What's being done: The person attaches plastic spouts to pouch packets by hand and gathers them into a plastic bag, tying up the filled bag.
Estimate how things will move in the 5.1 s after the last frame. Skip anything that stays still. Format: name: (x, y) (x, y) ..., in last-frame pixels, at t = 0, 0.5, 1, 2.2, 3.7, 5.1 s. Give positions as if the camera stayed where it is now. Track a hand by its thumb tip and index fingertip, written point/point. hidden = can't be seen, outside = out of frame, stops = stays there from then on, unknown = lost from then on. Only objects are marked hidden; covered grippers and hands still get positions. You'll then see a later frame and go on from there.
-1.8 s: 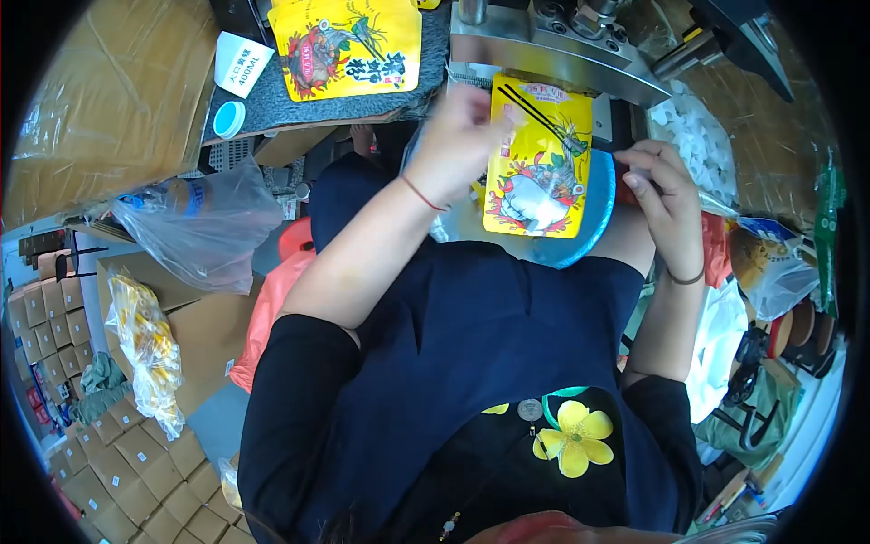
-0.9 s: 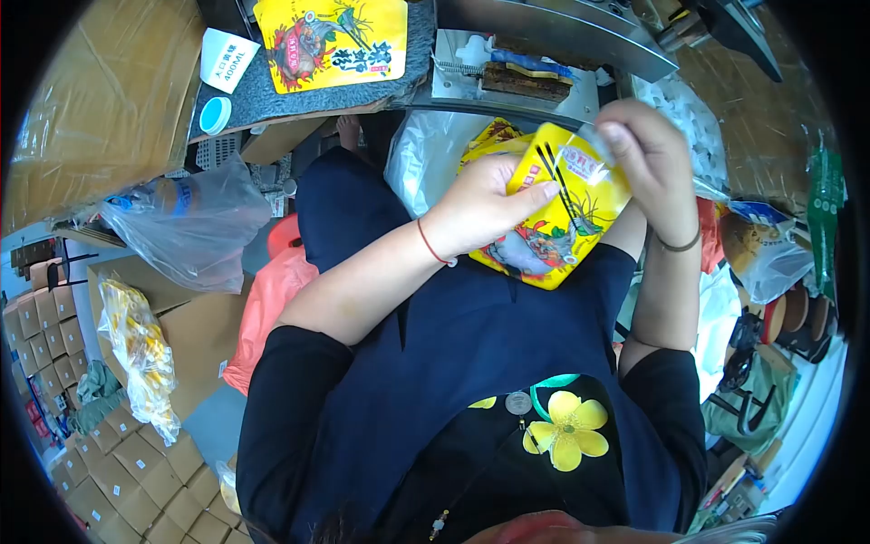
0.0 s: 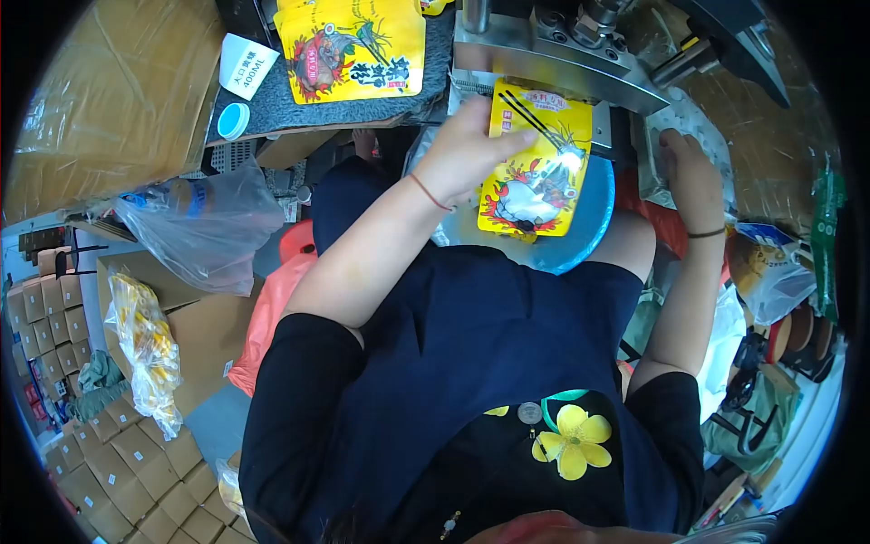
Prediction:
yellow printed pouch: (353, 53) (466, 120) (583, 237) (538, 164) hidden hidden
yellow printed pouch: hidden (356, 55) (356, 55) (406, 106) (538, 162) hidden
yellow printed pouch: hidden hidden hidden (355, 50) (449, 115) (535, 160)
yellow printed pouch: hidden hidden hidden hidden (355, 54) (451, 104)
white plastic spout: hidden (620, 152) (626, 173) hidden hidden hidden
left hand: (513, 127)/(511, 108) (442, 146)/(443, 133) (570, 236)/(578, 233) (414, 130)/(411, 106) (436, 135)/(431, 120) (419, 124)/(416, 113)
right hand: (670, 155)/(668, 140) (648, 151)/(648, 145) (638, 163)/(634, 162) (681, 154)/(680, 141) (610, 161)/(613, 149) (643, 157)/(643, 135)

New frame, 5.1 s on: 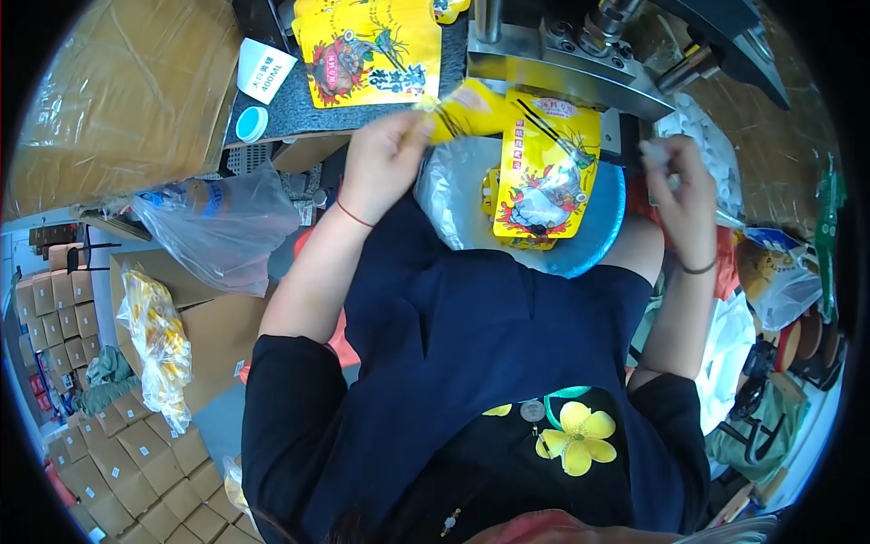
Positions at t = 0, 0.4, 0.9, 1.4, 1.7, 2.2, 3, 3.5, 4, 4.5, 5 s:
yellow printed pouch: (465, 112) (565, 207) (549, 167) (549, 169) hidden hidden hidden hidden hidden hidden hidden
yellow printed pouch: (371, 57) (371, 57) (371, 57) (462, 107) (564, 187) (552, 168) (595, 193) hidden hidden hidden hidden
yellow printed pouch: hidden hidden hidden (374, 60) (374, 60) (374, 60) (535, 165) (558, 196) (549, 167) (549, 167) hidden
yellow printed pouch: hidden hidden hidden hidden hidden hidden (375, 60) (375, 60) (388, 80) (537, 172) (586, 243)
white plastic spout: (654, 152) (610, 147) hidden hidden hidden hidden hidden hidden hidden hidden hidden
white plastic spout: hidden hidden hidden hidden hidden hidden (603, 144) (576, 118) hidden hidden hidden
left hand: (434, 130)/(431, 120) (555, 200)/(563, 207) (544, 158)/(545, 143) (430, 132)/(432, 124) (537, 196)/(531, 195) (553, 175)/(560, 165) (519, 181)/(512, 178) (560, 195)/(569, 185) (434, 115)/(426, 72) (517, 187)/(513, 177) (580, 238)/(589, 234)
right hand: (650, 163)/(651, 141) (613, 145)/(612, 145) (670, 148)/(664, 123) (679, 138)/(680, 126) (614, 153)/(610, 139) (662, 165)/(665, 161) (608, 161)/(606, 154) (673, 148)/(670, 123) (674, 149)/(677, 130) (631, 164)/(628, 150) (641, 177)/(637, 158)

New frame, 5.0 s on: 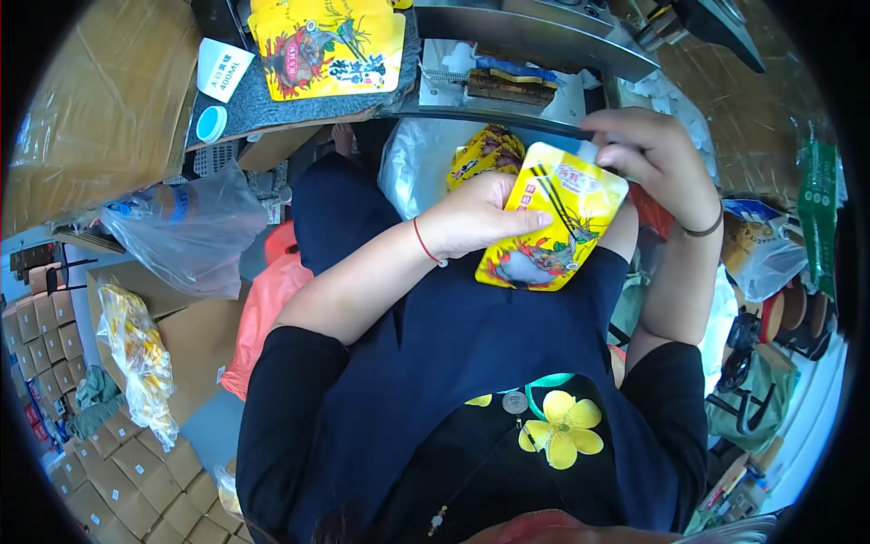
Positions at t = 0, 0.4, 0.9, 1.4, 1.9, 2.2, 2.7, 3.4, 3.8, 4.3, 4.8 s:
yellow printed pouch: (552, 219) (513, 142) (512, 146) hidden hidden hidden hidden hidden hidden hidden hidden
yellow printed pouch: (330, 52) (330, 52) (433, 103) (538, 210) (509, 147) (509, 147) (509, 147) hidden hidden hidden hidden
yellow printed pouch: hidden hidden (326, 49) (326, 49) (326, 49) (380, 91) (378, 90) (539, 206) (509, 141) (509, 141) hidden
yellow printed pouch: hidden hidden hidden hidden hidden (327, 48) (327, 48) (327, 48) (327, 48) (432, 122) (542, 204)
white plastic spout: hidden (621, 141) (553, 146) (580, 140) hidden hidden hidden hidden hidden hidden hidden
white plastic spout: hidden hidden hidden hidden hidden hidden (668, 134) (568, 133) hidden hidden hidden
white plastic spout: hidden hidden hidden hidden hidden hidden hidden hidden hidden (552, 145) (585, 141)
left hand: (546, 214)/(556, 210) (502, 119)/(506, 110) (401, 135)/(398, 120) (525, 210)/(534, 201) (416, 76)/(394, 54) (362, 124)/(384, 91) (372, 115)/(384, 93) (530, 209)/(541, 200) (465, 103)/(456, 83) (416, 130)/(413, 128) (530, 212)/(538, 205)
right hand: (607, 147)/(602, 129) (616, 149)/(615, 116) (570, 143)/(566, 132) (596, 127)/(589, 113) (662, 132)/(660, 122) (669, 137)/(661, 121) (667, 136)/(670, 123) (618, 121)/(618, 110) (641, 130)/(646, 117) (577, 136)/(575, 129) (608, 121)/(606, 107)

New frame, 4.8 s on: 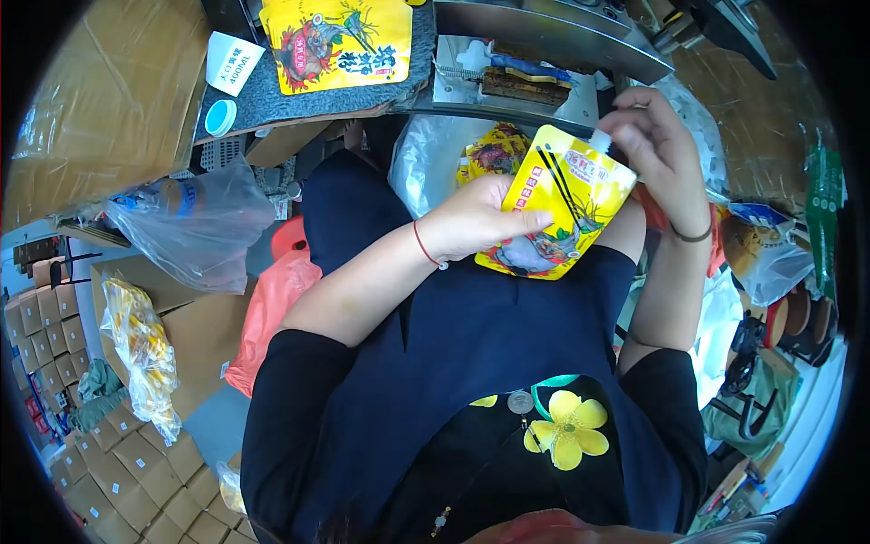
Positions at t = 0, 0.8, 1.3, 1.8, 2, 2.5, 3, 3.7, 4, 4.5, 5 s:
yellow printed pouch: (556, 204) (520, 146) hidden hidden hidden hidden hidden hidden hidden hidden hidden
yellow printed pouch: (340, 42) (389, 95) (550, 198) (524, 151) (520, 141) (521, 144) hidden hidden hidden hidden hidden
yellow printed pouch: hidden (342, 42) (342, 42) (342, 42) (342, 42) (436, 92) (558, 201) (523, 145) (523, 145) hidden hidden
yellow printed pouch: hidden hidden hidden hidden hidden (339, 39) (339, 39) (358, 59) (440, 95) (546, 179) (568, 216)
white plastic spout: hidden hidden (584, 137) (535, 70) hidden hidden hidden hidden hidden hidden hidden
white plastic spout: hidden hidden hidden hidden hidden hidden hidden hidden hidden (655, 142) (600, 146)
left hand: (544, 211)/(552, 205) (402, 120)/(400, 91) (537, 183)/(544, 188) (522, 155)/(530, 139) (507, 120)/(503, 103) (403, 113)/(406, 108) (544, 200)/(552, 202) (394, 91)/(382, 53) (407, 124)/(412, 114) (523, 189)/(515, 185) (554, 226)/(564, 216)
right hand: (623, 122)/(621, 108) (663, 115)/(663, 98) (588, 131)/(586, 126) (658, 123)/(662, 100) (649, 122)/(654, 101) (667, 118)/(669, 103) (609, 133)/(593, 116) (666, 129)/(668, 113) (675, 121)/(687, 115) (664, 130)/(661, 122) (644, 158)/(638, 127)

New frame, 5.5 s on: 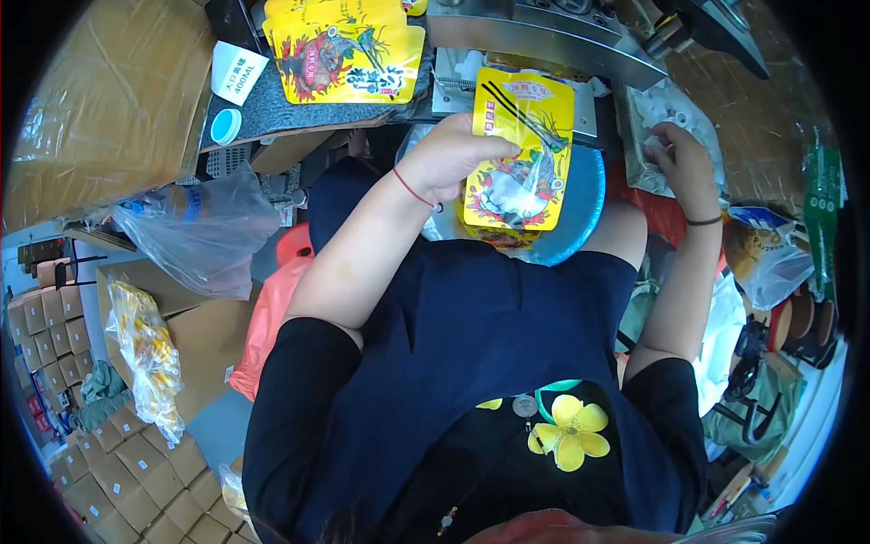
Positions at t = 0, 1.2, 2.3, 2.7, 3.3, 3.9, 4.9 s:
yellow printed pouch: (347, 60) (557, 222) (519, 154) hidden hidden hidden hidden
yellow printed pouch: hidden (342, 57) (446, 130) (545, 210) (522, 150) (522, 150) hidden
yellow printed pouch: hidden hidden (340, 56) (340, 56) (340, 56) (517, 160) (572, 222)
white plastic spout: (655, 143) (594, 152) hidden hidden hidden hidden hidden
white plastic spout: hidden hidden hidden hidden hidden (550, 106) (602, 154)
left hand: (519, 152)/(528, 137) (549, 224)/(555, 221) (428, 143)/(431, 129) (543, 199)/(554, 201) (451, 95)/(432, 68) (504, 174)/(500, 169) (569, 216)/(569, 216)
right hand: (656, 151)/(657, 134) (599, 144)/(589, 138) (607, 153)/(607, 135) (586, 141)/(577, 131) (652, 135)/(653, 118) (575, 115)/(573, 112) (602, 148)/(609, 154)

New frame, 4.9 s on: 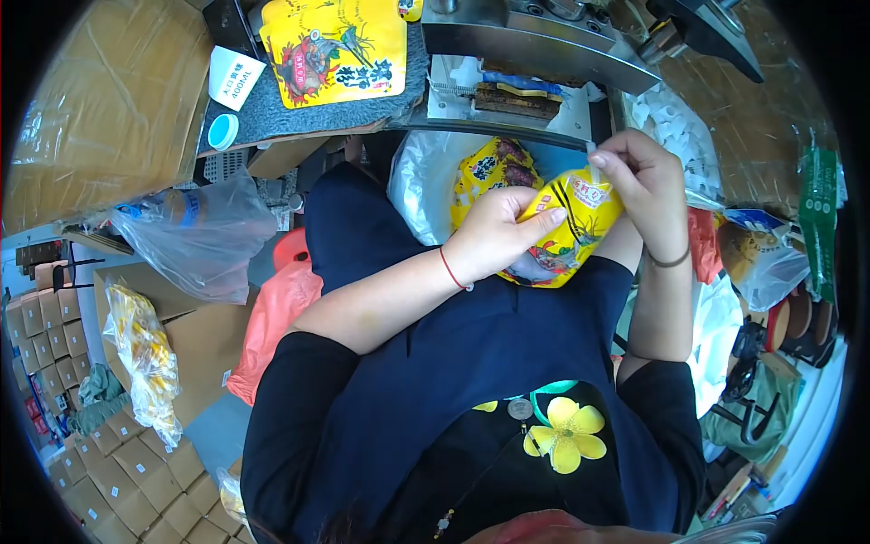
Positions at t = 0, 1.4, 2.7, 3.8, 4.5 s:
yellow printed pouch: (565, 227) (513, 157) hidden hidden hidden
yellow printed pouch: (336, 54) (367, 93) (514, 158) hidden hidden
yellow printed pouch: hidden (329, 42) (338, 60) (572, 220) (517, 157)
left hand: (563, 221)/(564, 221) (384, 114)/(383, 79) (399, 87)/(368, 52) (553, 219)/(556, 221) (518, 165)/(527, 150)
right hand: (596, 153)/(603, 159) (655, 143)/(658, 131) (647, 135)/(649, 114) (625, 153)/(613, 133) (654, 146)/(652, 129)

